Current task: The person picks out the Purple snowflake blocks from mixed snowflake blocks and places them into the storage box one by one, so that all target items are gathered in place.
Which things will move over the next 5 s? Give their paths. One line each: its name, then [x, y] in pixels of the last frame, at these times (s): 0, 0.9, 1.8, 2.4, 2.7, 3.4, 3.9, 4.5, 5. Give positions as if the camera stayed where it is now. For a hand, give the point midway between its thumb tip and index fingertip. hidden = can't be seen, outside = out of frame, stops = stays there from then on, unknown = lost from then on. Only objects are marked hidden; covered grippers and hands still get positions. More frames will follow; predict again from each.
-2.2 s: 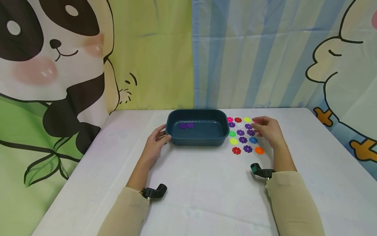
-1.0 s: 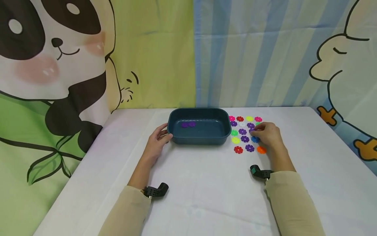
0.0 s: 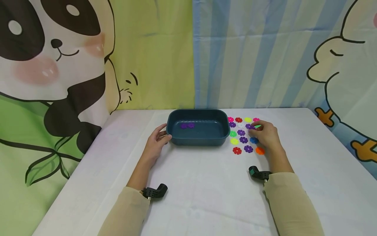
purple snowflake block: [252, 128] [252, 122] [249, 118] [243, 112] [239, 110] [228, 108] [219, 108] [209, 111] [203, 115]
right hand: [250, 128] [249, 121] [247, 116] [242, 110] [239, 108] [226, 107] [217, 107] [206, 110] [201, 113]

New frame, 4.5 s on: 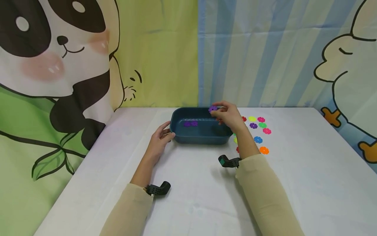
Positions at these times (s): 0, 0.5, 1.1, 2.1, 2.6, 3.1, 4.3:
purple snowflake block: [213, 109] [207, 113] [206, 120] [202, 124] stops
right hand: [210, 108] [205, 112] [204, 120] [202, 123] [204, 121] [204, 115] [214, 110]

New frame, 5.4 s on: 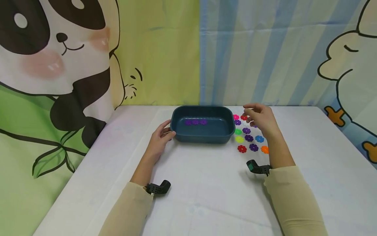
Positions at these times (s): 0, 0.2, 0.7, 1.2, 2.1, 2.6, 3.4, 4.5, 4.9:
purple snowflake block: [254, 125] [254, 125] [254, 125] [254, 124] [254, 124] [255, 125] [255, 125] [253, 118] [254, 114]
right hand: [244, 107] [249, 107] [257, 114] [257, 122] [255, 125] [256, 126] [255, 124] [254, 116] [254, 113]

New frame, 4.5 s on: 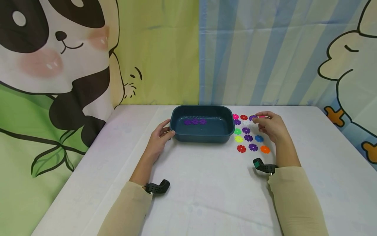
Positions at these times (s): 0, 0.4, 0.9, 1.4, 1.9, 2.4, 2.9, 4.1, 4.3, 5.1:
purple snowflake block: [253, 118] [253, 114] [252, 109] [244, 107] [229, 106] [218, 108] [210, 114] [211, 121] stops
right hand: [253, 116] [254, 113] [253, 107] [244, 106] [231, 104] [218, 106] [210, 113] [211, 119] [211, 118] [216, 110]

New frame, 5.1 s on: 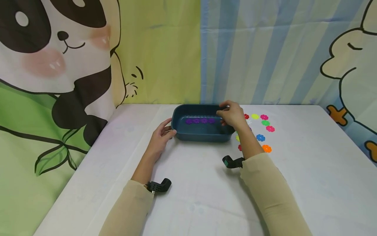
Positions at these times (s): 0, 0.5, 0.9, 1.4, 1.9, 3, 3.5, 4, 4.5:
purple snowflake block: [239, 121] [239, 121] [239, 121] [239, 121] [238, 121] [238, 121] [238, 120] [239, 118] [243, 113]
right hand: [217, 109] [228, 104] [239, 103] [240, 117] [239, 121] [238, 122] [238, 121] [240, 117] [244, 112]

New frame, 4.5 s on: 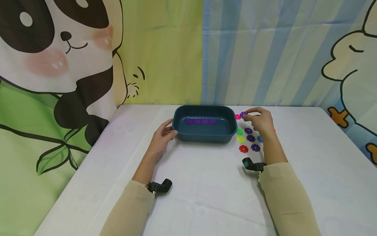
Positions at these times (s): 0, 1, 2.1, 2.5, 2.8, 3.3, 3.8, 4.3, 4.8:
purple snowflake block: [244, 114] [243, 106] [227, 104] [216, 107] [208, 109] [198, 114] [191, 121] [189, 126] [188, 129]
right hand: [245, 113] [244, 104] [228, 103] [216, 105] [208, 108] [197, 112] [190, 120] [189, 127] [188, 128]

